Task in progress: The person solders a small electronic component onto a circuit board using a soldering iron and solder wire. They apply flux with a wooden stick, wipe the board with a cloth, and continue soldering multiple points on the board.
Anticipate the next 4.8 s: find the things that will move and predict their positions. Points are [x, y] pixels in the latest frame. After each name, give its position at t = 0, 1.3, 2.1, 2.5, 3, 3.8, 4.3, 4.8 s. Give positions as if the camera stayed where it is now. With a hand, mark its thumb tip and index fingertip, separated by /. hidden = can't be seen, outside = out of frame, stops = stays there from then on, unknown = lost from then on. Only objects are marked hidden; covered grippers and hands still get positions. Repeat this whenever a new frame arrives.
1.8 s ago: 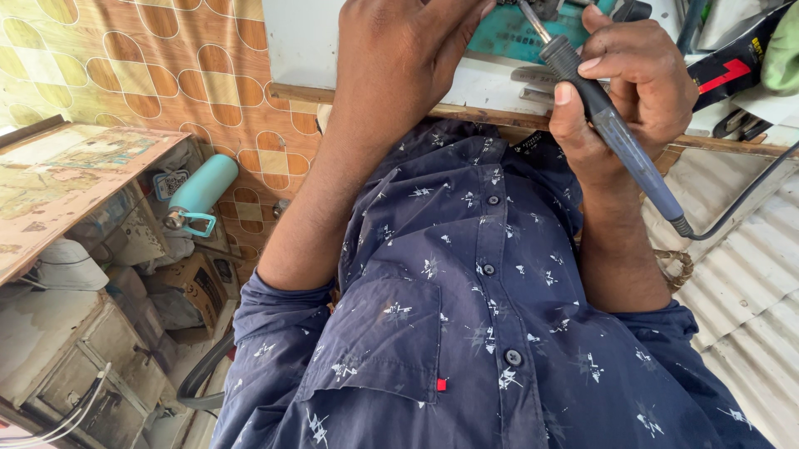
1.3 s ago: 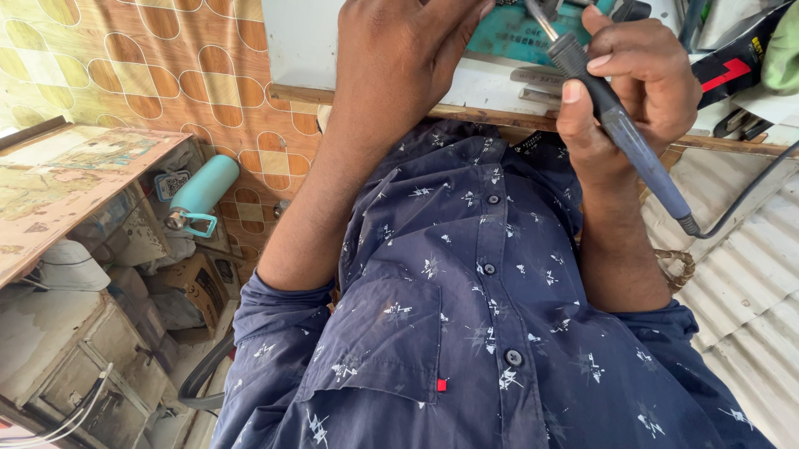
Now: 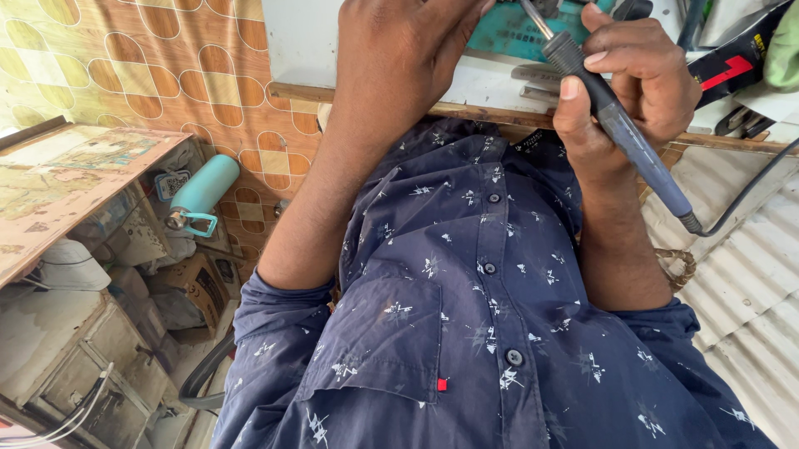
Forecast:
blue and black soldering iron: [613, 117] [600, 121] [595, 122] [596, 123] [638, 114] [611, 148] [591, 130] [588, 129]
right hand: [565, 78]/[600, 53] [548, 82]/[590, 64] [542, 85]/[586, 66] [545, 88]/[589, 69] [588, 83]/[647, 63] [577, 112]/[615, 94] [544, 82]/[589, 68] [543, 81]/[586, 68]

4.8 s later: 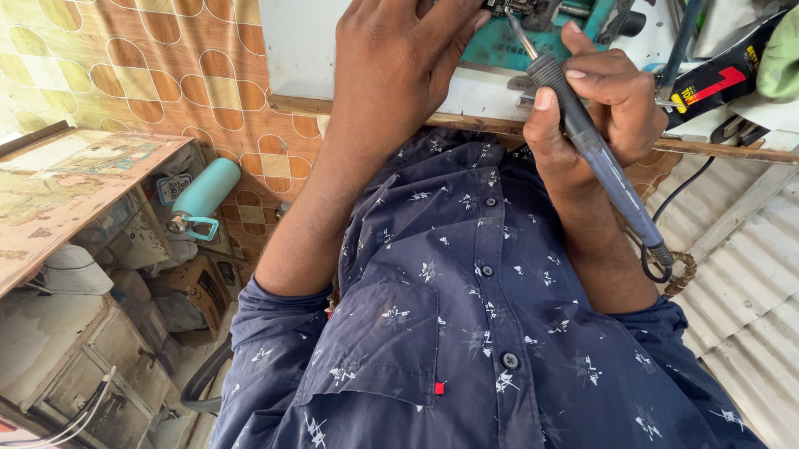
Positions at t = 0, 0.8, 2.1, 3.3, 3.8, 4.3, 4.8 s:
right hand: [539, 91]/[582, 78] [558, 78]/[600, 68] [537, 88]/[581, 76] [547, 93]/[589, 72] [535, 95]/[574, 77] stops

